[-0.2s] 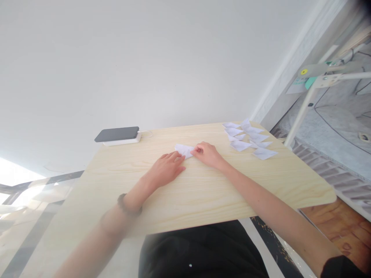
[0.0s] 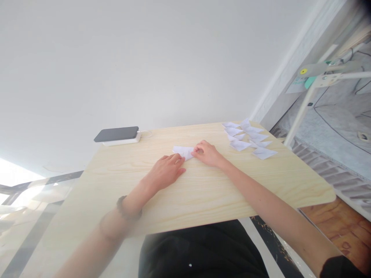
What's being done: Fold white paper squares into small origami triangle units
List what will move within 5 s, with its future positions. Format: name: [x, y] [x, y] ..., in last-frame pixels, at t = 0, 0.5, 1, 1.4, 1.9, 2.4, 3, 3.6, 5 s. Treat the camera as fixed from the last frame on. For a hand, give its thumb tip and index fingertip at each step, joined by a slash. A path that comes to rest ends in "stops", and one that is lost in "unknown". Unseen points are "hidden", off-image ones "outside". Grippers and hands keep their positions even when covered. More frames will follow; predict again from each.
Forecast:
white folded paper: [184, 152] [184, 152] [184, 152] [184, 152] [184, 152] [184, 153] [185, 153] [187, 154] [183, 163]
left hand: [185, 169]/[186, 161] [184, 169]/[185, 160] [185, 171]/[190, 158] [184, 170]/[189, 160] [185, 171]/[189, 161] [187, 171]/[189, 162] [187, 171]/[189, 162] [184, 167]/[186, 165] [181, 160]/[179, 156]

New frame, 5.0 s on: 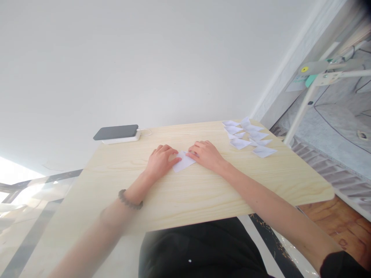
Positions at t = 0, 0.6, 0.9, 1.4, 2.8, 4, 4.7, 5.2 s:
white folded paper: [183, 161] [185, 160] [184, 161] [184, 162] [183, 163] [185, 161] [185, 159] [191, 162]
right hand: [188, 154]/[189, 154] [191, 151]/[186, 151] [191, 153]/[186, 154] [193, 156]/[186, 156] [194, 157]/[187, 157] [197, 154]/[199, 158] [199, 151]/[195, 153] [195, 155]/[190, 153]

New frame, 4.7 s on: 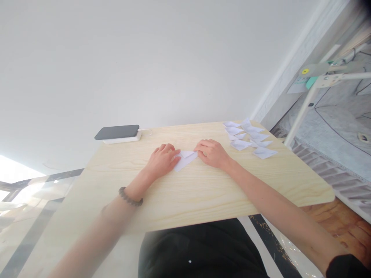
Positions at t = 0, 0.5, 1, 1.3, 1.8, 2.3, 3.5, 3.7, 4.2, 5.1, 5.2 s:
white folded paper: [185, 159] [192, 162] [190, 157] [188, 152] [186, 147] stops
left hand: [179, 157]/[182, 153] [180, 160]/[183, 159] [181, 161]/[185, 160] [180, 160]/[183, 158] [181, 162]/[186, 157] [182, 163]/[187, 157] [184, 163]/[191, 158] stops
right hand: [199, 152]/[195, 154] [195, 156]/[190, 153] [195, 156]/[189, 153] [195, 154]/[192, 156] [196, 153]/[195, 154] [195, 151]/[196, 154] [191, 150]/[196, 150] [192, 150]/[196, 150] [193, 148]/[196, 150] [196, 150]/[195, 144] [195, 152]/[194, 145]

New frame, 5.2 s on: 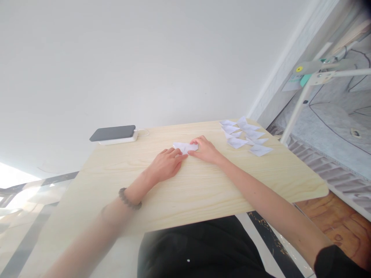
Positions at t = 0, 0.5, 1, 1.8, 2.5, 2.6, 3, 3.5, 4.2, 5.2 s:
white folded paper: [185, 148] [185, 148] [184, 149] [182, 152] [183, 153] stops
left hand: [181, 163]/[188, 157] [179, 164]/[186, 159] [180, 164]/[187, 159] [178, 156]/[177, 147] [178, 156]/[179, 150] [178, 156]/[180, 150] [178, 157]/[182, 151] [179, 157]/[178, 155] [176, 156]/[177, 149] [181, 154]/[179, 151]
right hand: [192, 151]/[191, 144] [195, 149]/[191, 144] [195, 147]/[191, 141] [188, 155]/[186, 145] [188, 154]/[186, 150] [188, 154]/[187, 151] [188, 154]/[183, 151] [191, 152]/[192, 155] [189, 154]/[190, 153] [185, 155]/[188, 154]

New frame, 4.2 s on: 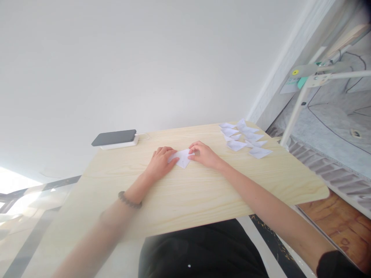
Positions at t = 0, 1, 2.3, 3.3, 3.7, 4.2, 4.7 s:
white folded paper: [183, 158] [183, 159] [190, 150] [180, 160] [180, 159] [181, 161] [178, 156]
left hand: [177, 159]/[178, 152] [182, 157]/[179, 154] [171, 153]/[169, 146] [177, 156]/[176, 153] [177, 156]/[177, 154] [177, 157]/[177, 155] [175, 153]/[175, 151]
right hand: [189, 157]/[190, 156] [186, 158]/[188, 157] [196, 150]/[196, 145] [193, 159]/[183, 146] [192, 159]/[183, 150] [193, 165]/[180, 153] [190, 156]/[186, 156]

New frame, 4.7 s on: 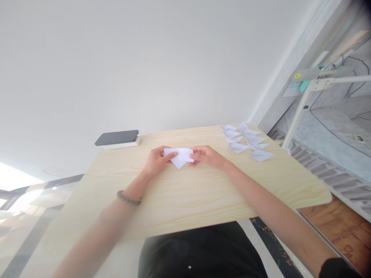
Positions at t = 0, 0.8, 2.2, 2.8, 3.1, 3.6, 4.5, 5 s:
left hand: [177, 154]/[176, 152] [176, 161]/[181, 160] [177, 158]/[178, 156] [175, 159]/[177, 156] [175, 159]/[177, 156] [175, 159]/[177, 156] [176, 160]/[182, 159] [177, 158]/[181, 156]
right hand: [191, 157]/[188, 157] [194, 157]/[192, 158] [190, 156]/[188, 156] [191, 156]/[189, 155] [188, 161]/[181, 159] [187, 163]/[180, 164] [198, 158]/[195, 161] [188, 158]/[186, 157]

